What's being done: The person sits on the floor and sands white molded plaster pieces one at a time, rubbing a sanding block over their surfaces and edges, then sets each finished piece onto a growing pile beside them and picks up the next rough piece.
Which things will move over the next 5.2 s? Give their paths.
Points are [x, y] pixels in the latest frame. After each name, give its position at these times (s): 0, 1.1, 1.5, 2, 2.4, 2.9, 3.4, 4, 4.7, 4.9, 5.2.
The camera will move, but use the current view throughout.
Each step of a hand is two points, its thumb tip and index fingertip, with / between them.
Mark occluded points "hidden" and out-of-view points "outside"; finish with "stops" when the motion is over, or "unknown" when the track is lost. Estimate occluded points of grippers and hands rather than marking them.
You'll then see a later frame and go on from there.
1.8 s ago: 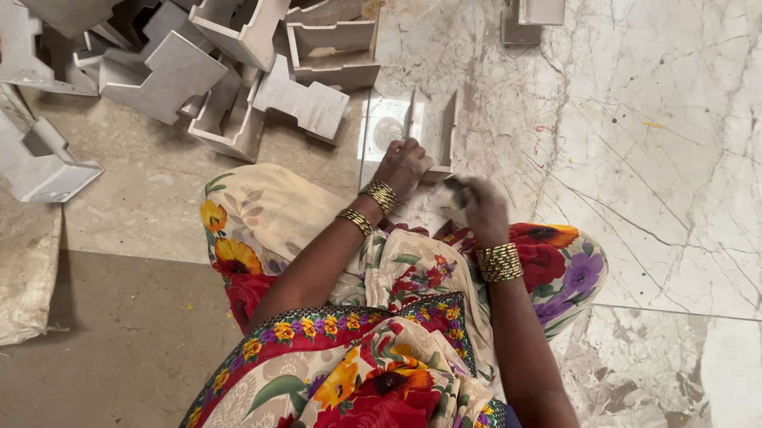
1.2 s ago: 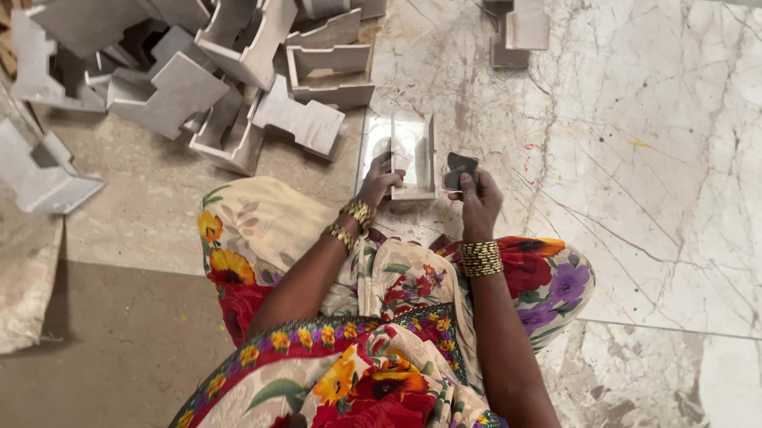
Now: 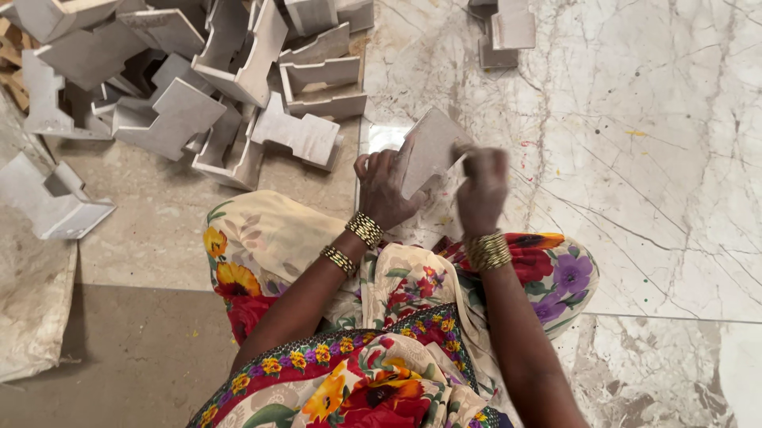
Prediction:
white U-shaped notched piece: [430, 151] [412, 187] [418, 163] [433, 192] [436, 197] [438, 193] [434, 195] [412, 167] [408, 185] [393, 170] [393, 175]
dark gray sanding pad: [462, 155] [408, 150] [459, 182] [426, 151] [435, 157] [443, 145] [428, 159] [486, 169] [420, 188] [410, 193] hidden
left hand: [420, 194]/[406, 134] [411, 223]/[401, 187] [411, 206]/[399, 181] [416, 215]/[414, 192] [419, 215]/[416, 193] [420, 215]/[416, 194] [421, 213]/[414, 189] [418, 206]/[417, 201] [393, 160]/[383, 166] [404, 182]/[368, 157] [400, 192]/[358, 159]
right hand: [471, 162]/[456, 155] [415, 152]/[417, 145] [465, 184]/[471, 178] [433, 148]/[432, 144] [439, 153]/[443, 154] [445, 149]/[454, 147] [431, 163]/[440, 160] [484, 167]/[484, 169] [422, 190]/[426, 184] [414, 192]/[415, 187] [407, 197]/[408, 186]

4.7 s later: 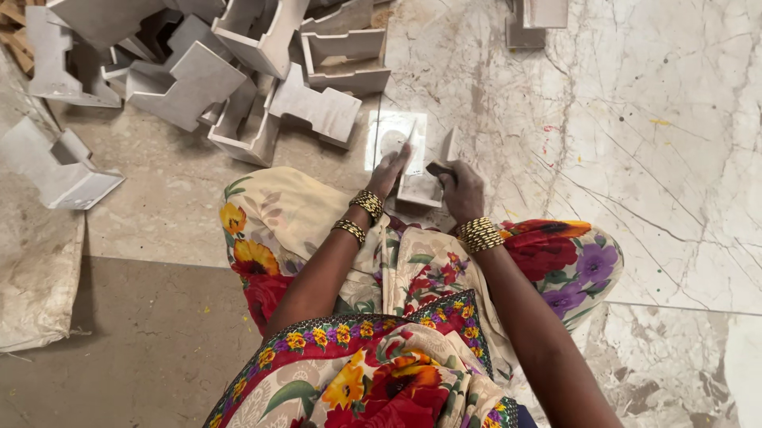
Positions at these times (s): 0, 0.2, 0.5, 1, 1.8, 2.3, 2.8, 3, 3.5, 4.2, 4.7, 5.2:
white U-shaped notched piece: [425, 166] [412, 150] [410, 155] [414, 161] [263, 34] [249, 30] [312, 48] [317, 42] [322, 35] [316, 31] stops
white U-shaped notched piece: [537, 15] [537, 15] [537, 15] [537, 15] [537, 15] [537, 15] [537, 15] [537, 15] [537, 15] [537, 15] [500, 37] [430, 130]
dark gray sanding pad: [439, 170] [431, 175] hidden hidden [450, 125] [419, 96] [387, 65] [374, 53] [377, 37] hidden hidden hidden
left hand: [416, 139]/[401, 146] [426, 162]/[388, 136] [421, 173]/[377, 138] [429, 174]/[384, 132] [228, 57]/[260, 48] [253, 73]/[299, 73] [324, 89]/[331, 81] [282, 90]/[288, 81] [320, 100]/[292, 103] [418, 137]/[406, 127] [427, 149]/[415, 135] [427, 147]/[408, 138]
right hand: [441, 172]/[445, 166] [435, 174]/[436, 168] [425, 179]/[427, 167] [421, 220]/[414, 201] [461, 123]/[456, 100] [295, 15]/outside [379, 43]/[357, 4] [379, 49]/[367, 23] [374, 43]/outside [507, 10]/outside [479, 73]/[539, 28] [448, 150]/[456, 128]

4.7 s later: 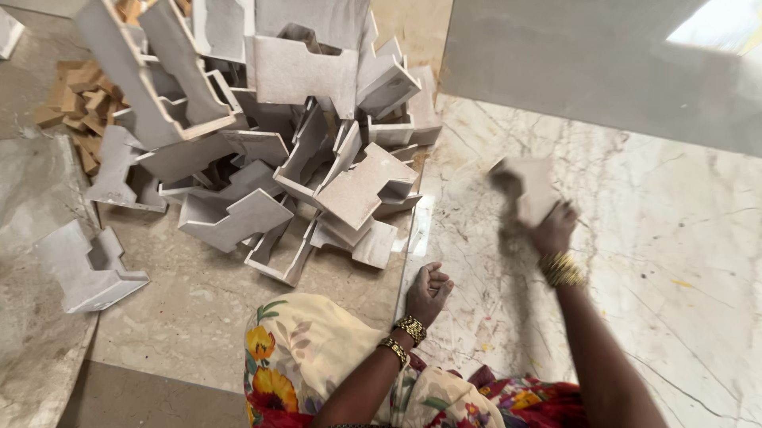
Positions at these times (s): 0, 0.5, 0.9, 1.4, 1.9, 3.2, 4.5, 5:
white U-shaped notched piece: [527, 190] [458, 270] [457, 269] [454, 258] [450, 270] [463, 267] [449, 280] [475, 267]
dark gray sanding pad: hidden hidden [531, 282] [439, 292] [478, 290] [462, 306] hidden [421, 289]
left hand: [451, 282]/[440, 264] [453, 285]/[433, 268] [449, 302]/[439, 280] [427, 281]/[439, 276] [421, 287]/[413, 273] [446, 300]/[459, 286] [446, 275]/[465, 255] [413, 281]/[419, 270]
right hand: [507, 220]/[565, 190] [475, 293]/[484, 272] [539, 285]/[540, 266] [441, 315]/[436, 292] [482, 290]/[487, 273] [477, 281]/[464, 278] [462, 288]/[463, 278] [497, 276]/[484, 279]

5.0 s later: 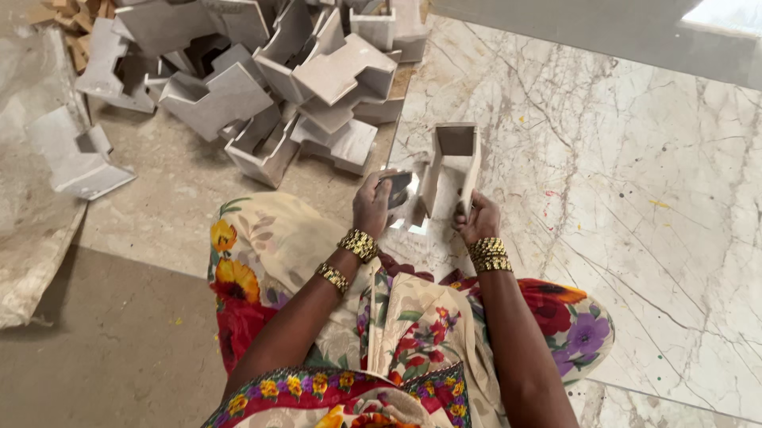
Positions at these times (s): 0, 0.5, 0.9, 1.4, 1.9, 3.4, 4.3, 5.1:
white U-shaped notched piece: [451, 170] [456, 187] [457, 185] [421, 169] [435, 181] [420, 181] [428, 188] [431, 182]
dark gray sanding pad: [398, 188] [424, 176] [507, 182] [476, 196] [486, 191] [421, 160] [456, 236] [424, 209]
left hand: [389, 179]/[396, 170] [421, 167]/[419, 159] [450, 180]/[427, 160] [435, 181]/[423, 155] [432, 181]/[439, 174] [419, 204]/[418, 190] [413, 196]/[419, 178] [428, 219]/[425, 215]
right hand: [474, 183]/[461, 186] [490, 170]/[495, 158] [509, 179]/[515, 172] [480, 193]/[483, 187] [489, 185]/[489, 173] [418, 187]/[417, 163] [471, 244]/[459, 227] [436, 221]/[425, 202]

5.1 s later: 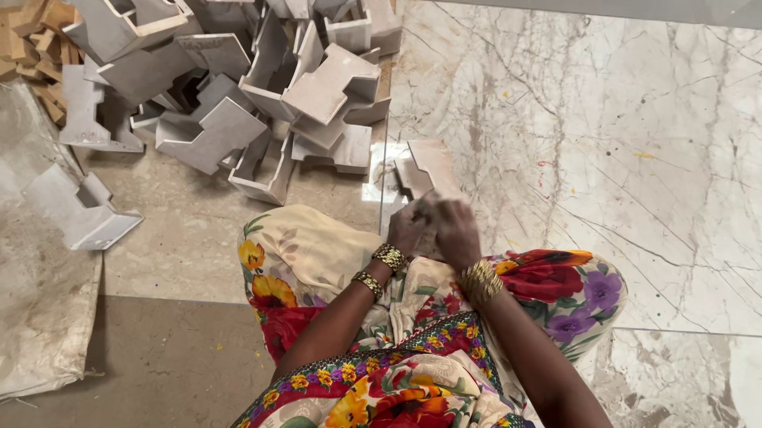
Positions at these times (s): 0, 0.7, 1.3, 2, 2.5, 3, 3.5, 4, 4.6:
white U-shaped notched piece: [430, 174] [429, 186] [433, 188] [432, 190] [434, 186] [442, 178] [446, 174] [448, 172] [445, 165]
dark gray sanding pad: [430, 203] [484, 195] [446, 150] [462, 131] [479, 172] [464, 139] [487, 149] [482, 134] [438, 187]
left hand: [433, 209]/[429, 205] [428, 221]/[417, 214] [429, 228]/[419, 202] [428, 227]/[418, 201] [431, 225]/[421, 200] [438, 216]/[429, 190] stops
right hand: [443, 212]/[430, 197] [490, 191]/[493, 178] [442, 147]/[436, 142] [468, 121]/[463, 111] [485, 169]/[480, 154] [459, 129]/[453, 124] [495, 150]/[491, 133] [485, 123]/[478, 112] [446, 189]/[434, 177]

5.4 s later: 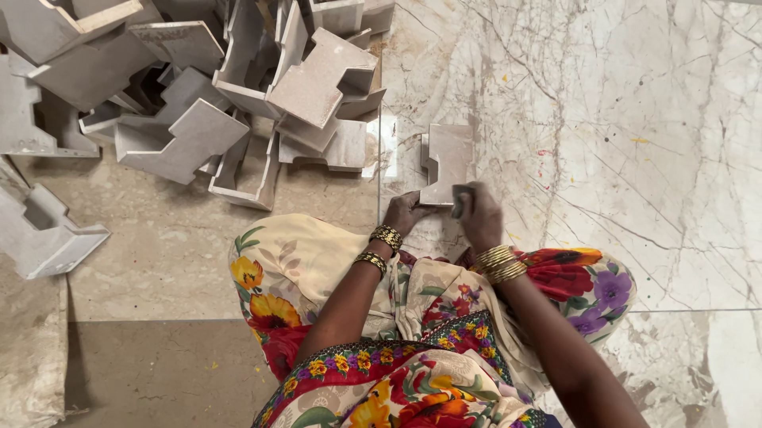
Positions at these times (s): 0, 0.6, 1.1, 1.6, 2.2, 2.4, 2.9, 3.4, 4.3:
white U-shaped notched piece: [448, 164] [445, 170] [459, 175] [453, 176] [454, 166] [454, 166] [449, 159] [445, 188] [446, 187]
dark gray sanding pad: [461, 201] [447, 127] [474, 188] [468, 140] [462, 203] [412, 208] [425, 190] [416, 195] [457, 182]
left hand: [436, 206]/[434, 192] [436, 209]/[429, 199] [440, 213]/[436, 200] [441, 213]/[434, 205] [423, 198]/[416, 187] [414, 200]/[408, 195] [427, 186]/[418, 177] [409, 201]/[412, 190] [461, 181]/[463, 182]
right hand: [463, 186]/[468, 183] [444, 114]/[453, 114] [480, 179]/[490, 180] [469, 126]/[475, 128] [468, 195]/[466, 197] [433, 208]/[429, 200] [469, 184]/[469, 170] [481, 184]/[460, 182] [489, 185]/[467, 183]

